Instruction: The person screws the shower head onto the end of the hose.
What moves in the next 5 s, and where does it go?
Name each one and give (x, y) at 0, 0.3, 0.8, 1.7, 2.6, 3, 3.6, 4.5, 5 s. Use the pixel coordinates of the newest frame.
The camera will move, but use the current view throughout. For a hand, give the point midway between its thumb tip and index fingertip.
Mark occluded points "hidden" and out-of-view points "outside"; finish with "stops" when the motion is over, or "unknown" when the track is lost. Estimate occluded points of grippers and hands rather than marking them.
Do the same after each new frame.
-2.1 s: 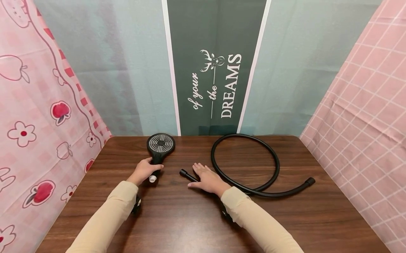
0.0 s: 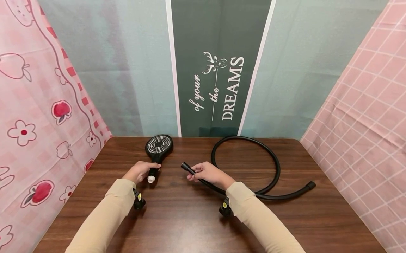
black shower head: (158, 152) (157, 152) (158, 152) (157, 150) (149, 127) (147, 123) (144, 121) stops
left hand: (162, 168) (163, 167) (165, 163) (167, 159) (165, 140) (165, 136) (165, 134) (165, 132) (167, 131)
right hand: (193, 176) (193, 175) (189, 174) (187, 167) (185, 169) (186, 168) (187, 166) (187, 165) (188, 163)

